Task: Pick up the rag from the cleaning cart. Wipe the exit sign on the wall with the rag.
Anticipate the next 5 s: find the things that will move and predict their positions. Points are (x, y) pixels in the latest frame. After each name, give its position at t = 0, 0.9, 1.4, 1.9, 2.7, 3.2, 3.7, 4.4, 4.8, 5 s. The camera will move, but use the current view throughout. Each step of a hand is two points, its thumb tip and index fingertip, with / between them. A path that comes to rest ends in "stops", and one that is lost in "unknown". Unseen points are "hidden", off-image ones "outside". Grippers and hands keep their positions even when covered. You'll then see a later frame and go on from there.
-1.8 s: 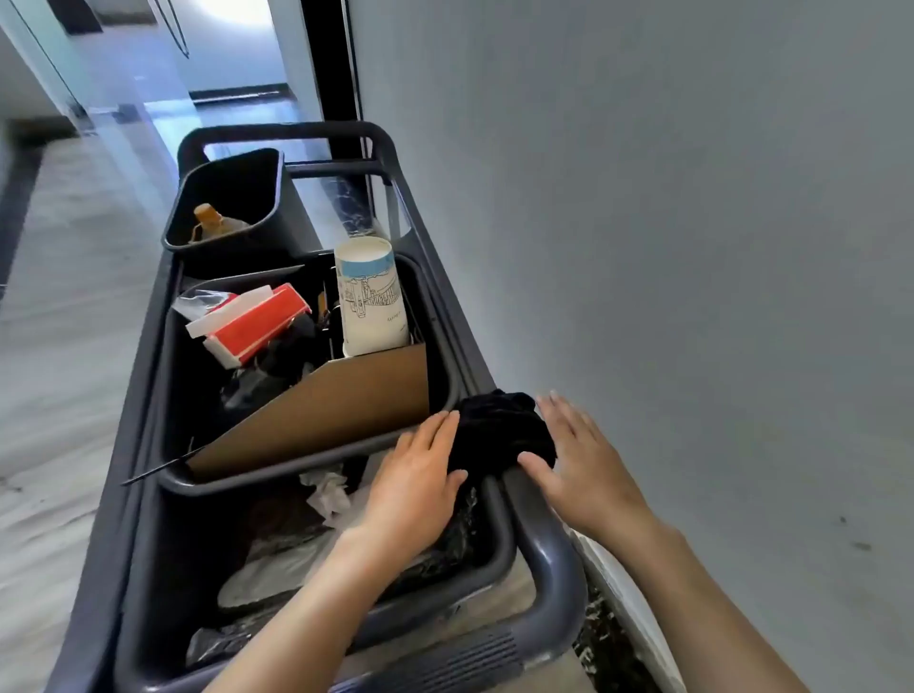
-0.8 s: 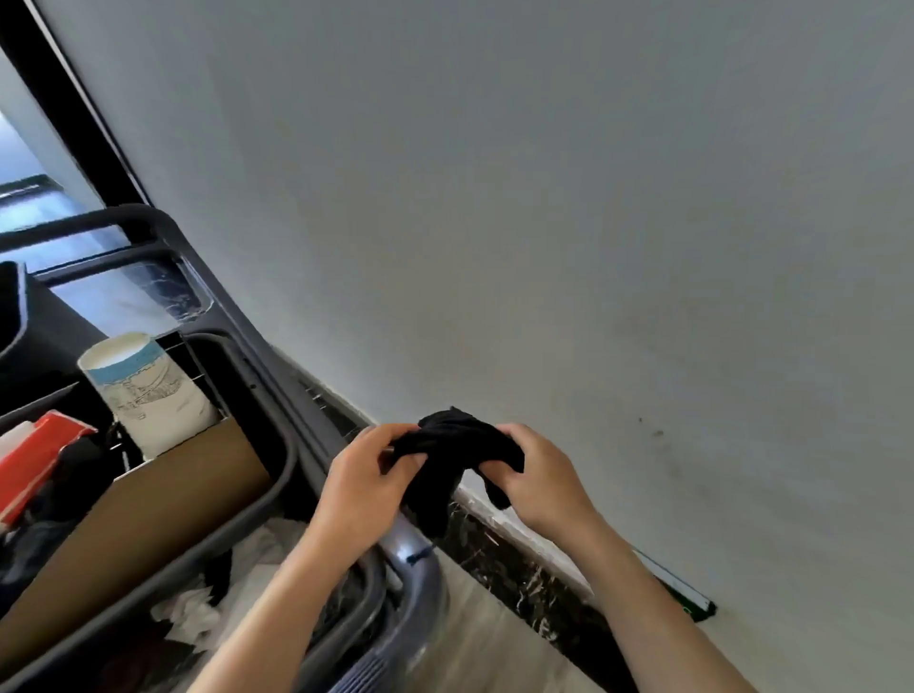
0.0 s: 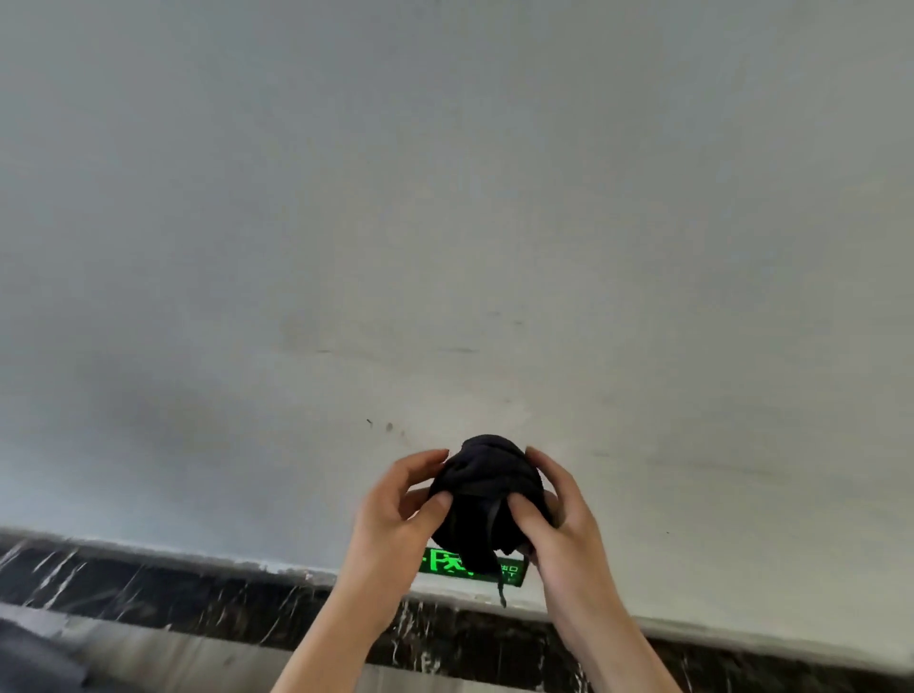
black rag: (486, 493) (474, 575) (474, 573) (480, 553) (391, 539) (410, 544) (447, 549) (480, 555) stops
left hand: (439, 495)/(445, 456) (461, 569)/(464, 564) (440, 506)/(439, 480) (441, 463)/(452, 447) stops
right hand: (509, 496)/(516, 454) (468, 575)/(478, 553) (479, 578)/(486, 550) (469, 557)/(484, 533) (399, 569)/(394, 537) (430, 563)/(421, 538) (468, 569)/(458, 545) (494, 580)/(485, 551) (501, 588)/(493, 554) (501, 589)/(494, 555)

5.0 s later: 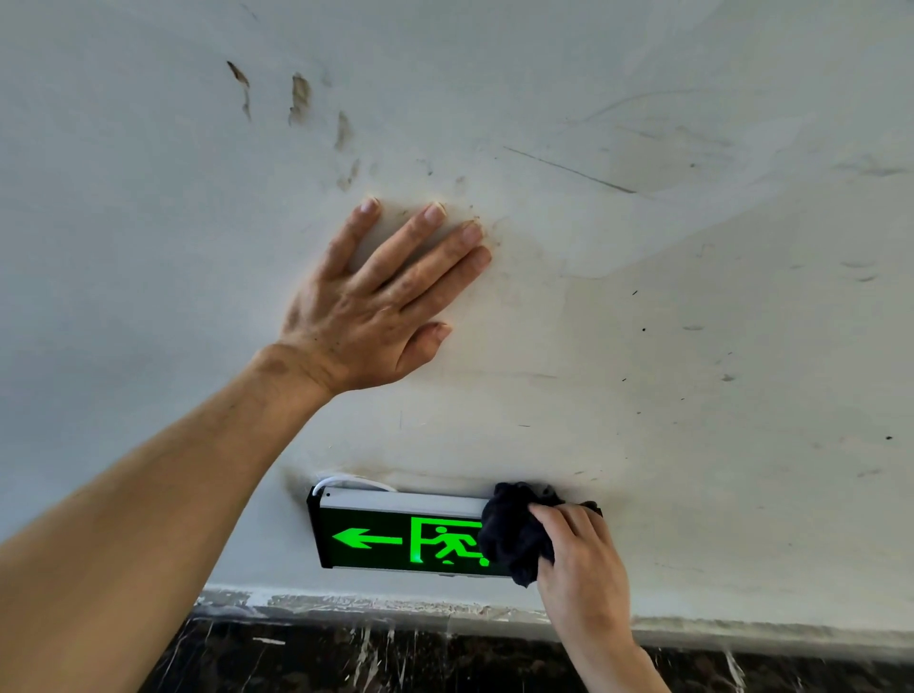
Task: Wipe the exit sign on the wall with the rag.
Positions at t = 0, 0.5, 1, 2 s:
black rag: (518, 526) (550, 638) (628, 571) (595, 561)
right hand: (554, 588)/(537, 523) (569, 641)/(570, 598) (636, 571)/(663, 531) (578, 554)/(607, 536)

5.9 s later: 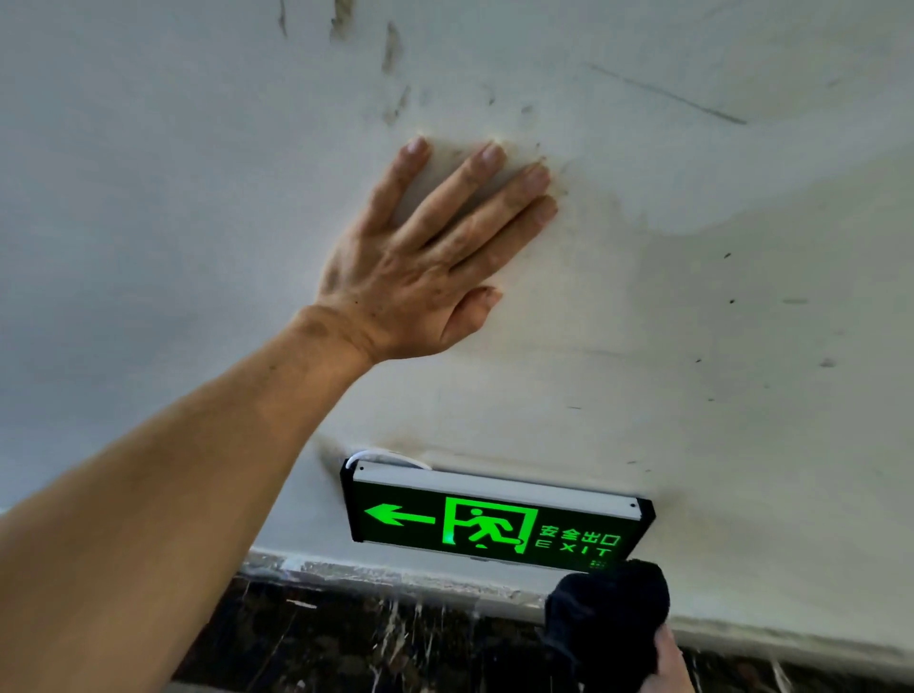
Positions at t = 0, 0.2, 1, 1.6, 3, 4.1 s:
black rag: hidden (623, 591) (551, 548) (414, 534) (406, 570) (557, 592)

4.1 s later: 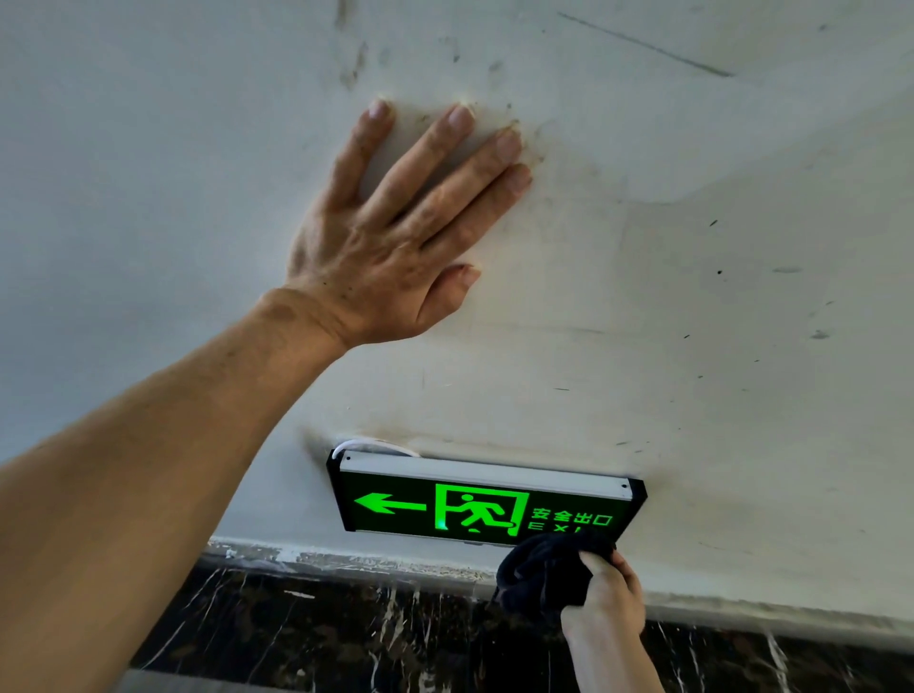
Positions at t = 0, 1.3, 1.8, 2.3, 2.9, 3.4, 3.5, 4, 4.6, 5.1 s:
black rag: (550, 574) (605, 651) (469, 612) (337, 559) (320, 462) (322, 486) (327, 499) (348, 556) (418, 656) (473, 690)
left hand: (471, 239)/(504, 143) (541, 592)/(569, 546) (430, 574)/(457, 531) (320, 566)/(324, 503) (317, 509)/(297, 441) (331, 518)/(324, 474) (331, 528)/(332, 490) (345, 576)/(348, 542) (412, 661)/(425, 611) outside/(481, 615)
right hand: (573, 550)/(601, 547) (609, 607)/(621, 572) (521, 592)/(520, 540) (477, 331)/(479, 239) (481, 312)/(478, 237) (480, 311)/(477, 235) (479, 311)/(478, 236) (477, 312)/(475, 235) (486, 364)/(496, 270) outside/(484, 568)

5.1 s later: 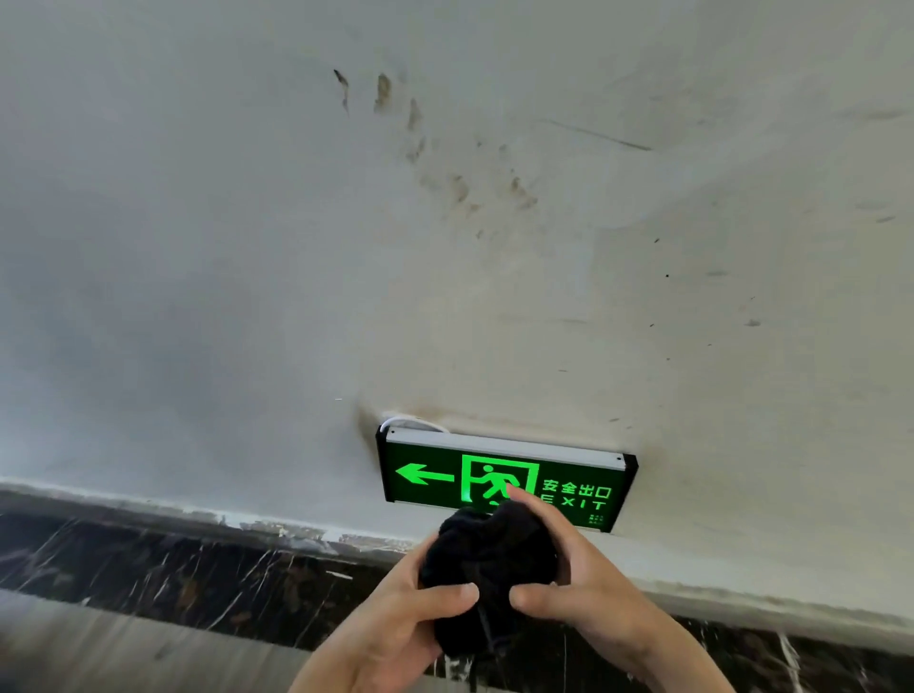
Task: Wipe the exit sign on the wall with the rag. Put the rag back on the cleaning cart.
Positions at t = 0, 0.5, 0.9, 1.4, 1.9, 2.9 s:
black rag: (488, 572) (556, 360) hidden hidden hidden hidden
left hand: (488, 609)/(496, 534) (459, 385)/(470, 357) unknown
right hand: (500, 600)/(498, 493) (637, 382)/(635, 310) unknown

